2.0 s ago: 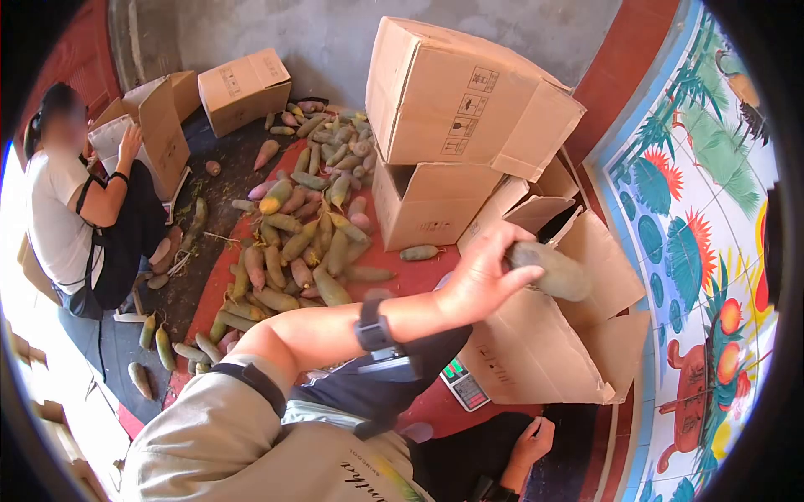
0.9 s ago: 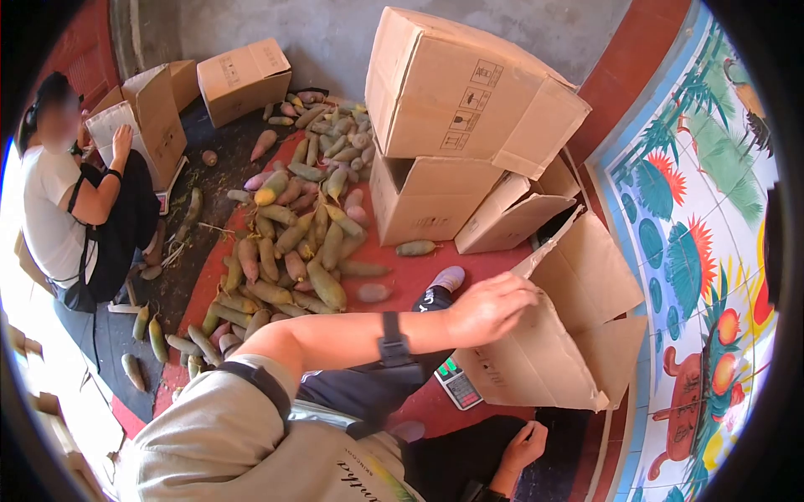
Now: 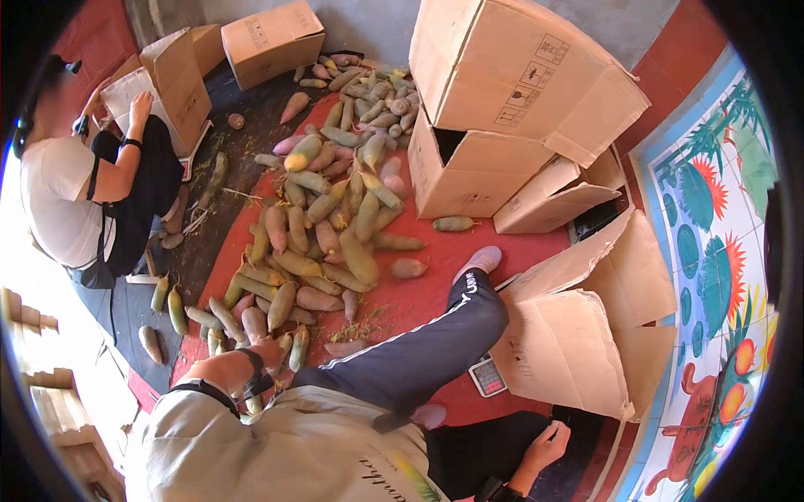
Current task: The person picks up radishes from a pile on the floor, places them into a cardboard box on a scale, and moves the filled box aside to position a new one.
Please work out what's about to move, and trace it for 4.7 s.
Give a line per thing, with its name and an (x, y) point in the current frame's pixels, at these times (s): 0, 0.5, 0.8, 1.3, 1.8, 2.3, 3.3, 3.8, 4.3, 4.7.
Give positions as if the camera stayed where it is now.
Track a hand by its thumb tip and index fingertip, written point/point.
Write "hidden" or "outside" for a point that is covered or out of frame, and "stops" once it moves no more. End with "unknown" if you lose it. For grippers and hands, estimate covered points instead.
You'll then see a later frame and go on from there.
yellow-green radish: (284, 344) (284, 344) (284, 344) (279, 342) hidden hidden hidden (333, 310) (418, 272) (504, 237)
left hand: (273, 363)/(274, 358) (276, 384)/(286, 372) (270, 387)/(283, 374) (275, 368)/(280, 361) (284, 348)/(287, 341) (286, 341)/(285, 338) (288, 342)/(286, 337) (318, 305)/(310, 303) (391, 253)/(385, 260) (462, 212)/(459, 224)

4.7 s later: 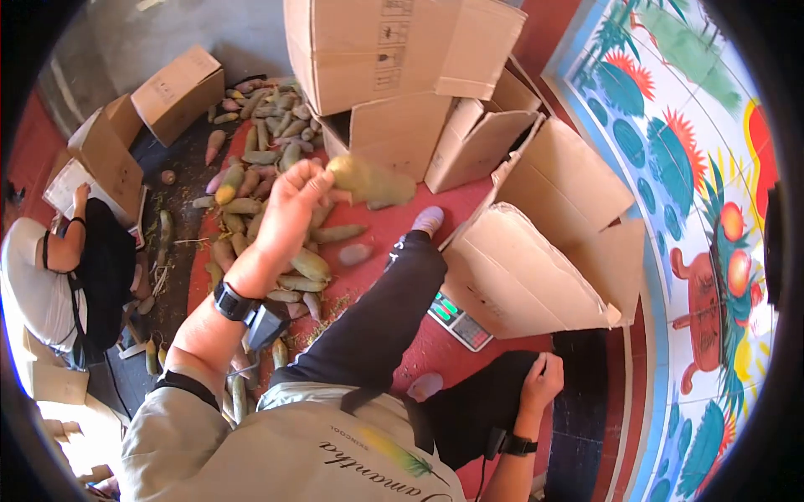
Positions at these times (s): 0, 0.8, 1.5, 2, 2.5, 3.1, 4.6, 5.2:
yellow-green radish: (371, 181) (569, 202) hidden hidden hidden hidden hidden hidden
brownish-green radish: (251, 322) (251, 322) (251, 322) (251, 322) (251, 322) (252, 317) (284, 309) (334, 238)
left hand: (329, 175)/(331, 186) (552, 193)/(544, 197) (394, 213)/(399, 209) (296, 300)/(293, 300) (272, 342)/(268, 342) (263, 346)/(254, 332) (283, 315)/(281, 319) (314, 245)/(320, 250)

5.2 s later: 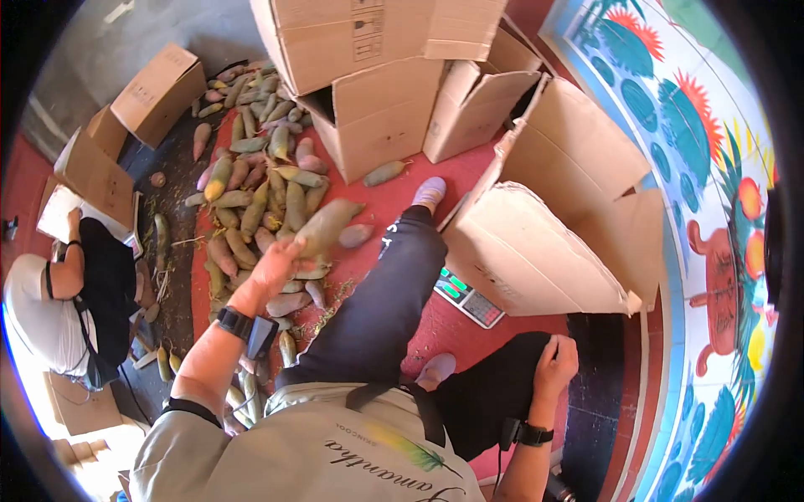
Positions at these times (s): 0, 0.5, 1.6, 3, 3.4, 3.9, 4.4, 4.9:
brownish-green radish: (324, 228) (531, 161) hidden hidden hidden hidden hidden hidden
large pink radish: hidden hidden hidden (264, 316) (263, 300) (275, 285) stops
left hand: (303, 239)/(311, 242) (490, 157)/(501, 165) (268, 312)/(263, 309) (274, 344)/(263, 329) (269, 309)/(259, 302) (275, 319)/(258, 303) (267, 302)/(257, 281) (280, 309)/(265, 289)

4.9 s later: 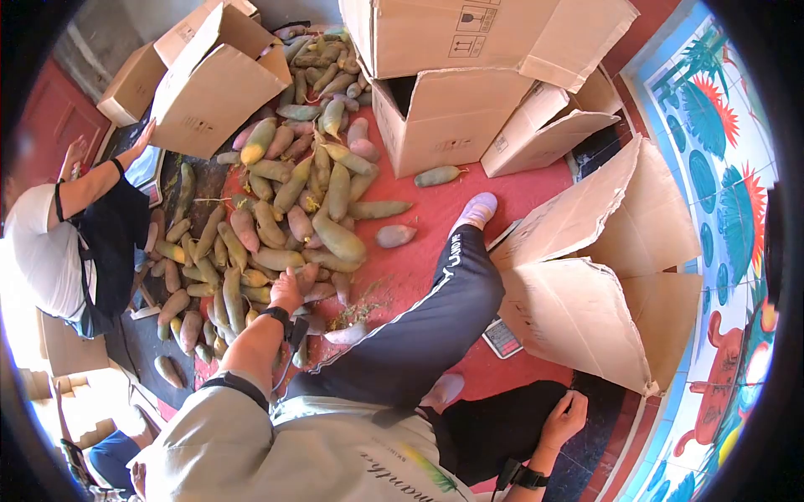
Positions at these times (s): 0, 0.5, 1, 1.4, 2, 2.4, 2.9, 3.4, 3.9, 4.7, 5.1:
large pink radish: (305, 277) (334, 279) (512, 215) (640, 278) (654, 267) hidden hidden hidden hidden hidden hidden
dusky pink radish: (312, 323) (312, 323) (312, 323) (312, 323) (312, 323) (312, 323) (312, 323) (312, 323) (303, 330) (319, 335) (331, 324)
left hand: (300, 298)/(289, 274) (335, 284)/(322, 274) (499, 246)/(480, 188) (618, 309)/(642, 242) (645, 289)/(669, 241) (611, 298)/(639, 261) (395, 261)/(403, 241) (293, 326)/(292, 317) (295, 328)/(282, 318) (311, 331)/(306, 327) (331, 304)/(324, 300)

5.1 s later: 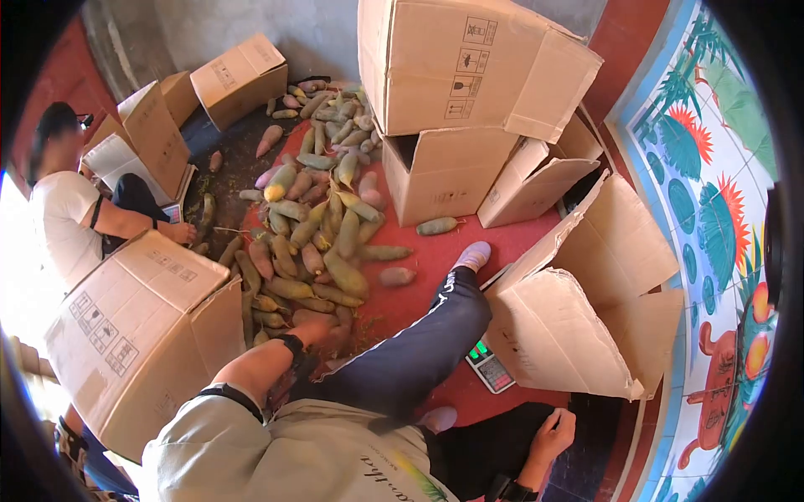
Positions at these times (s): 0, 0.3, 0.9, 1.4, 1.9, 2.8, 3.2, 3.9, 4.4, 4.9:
dusky pink radish: (337, 334) (354, 317) (345, 315) (388, 262) (586, 239) hidden hidden hidden hidden hidden
left hand: (335, 331)/(328, 328) (356, 316)/(343, 322) (334, 322)/(337, 316) (366, 266)/(363, 278) (547, 232)/(541, 264) (392, 282)/(389, 288) (368, 321)/(366, 321) (375, 372)/(387, 361) (405, 354)/(410, 340) (400, 362)/(398, 365)

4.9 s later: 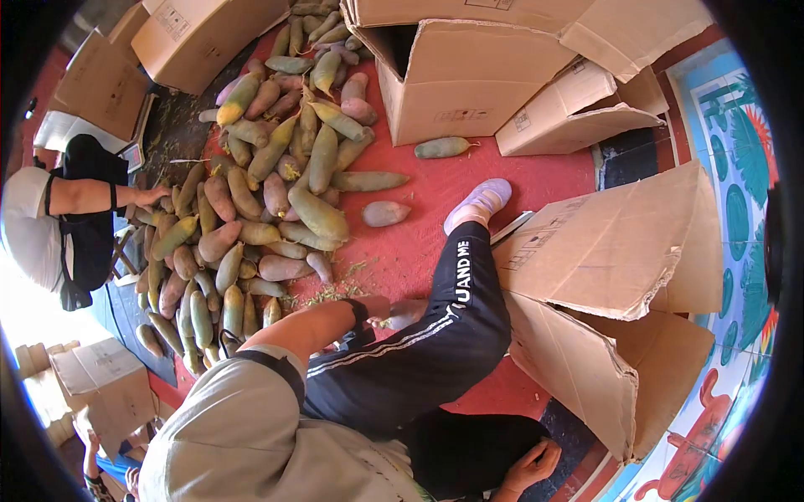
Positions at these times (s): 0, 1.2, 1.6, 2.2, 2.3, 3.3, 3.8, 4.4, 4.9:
pale purple radish with thin root: (404, 314) (378, 299) (351, 298) (351, 298) (351, 298) (351, 298) (351, 298) (351, 298) (368, 283)
left hand: (384, 319)/(382, 320) (359, 294)/(353, 295) (311, 287)/(312, 283) (332, 295)/(331, 280) (329, 295)/(329, 280) (329, 273)/(323, 269) (338, 276)/(333, 282) (326, 286)/(325, 286) (347, 289)/(366, 265)

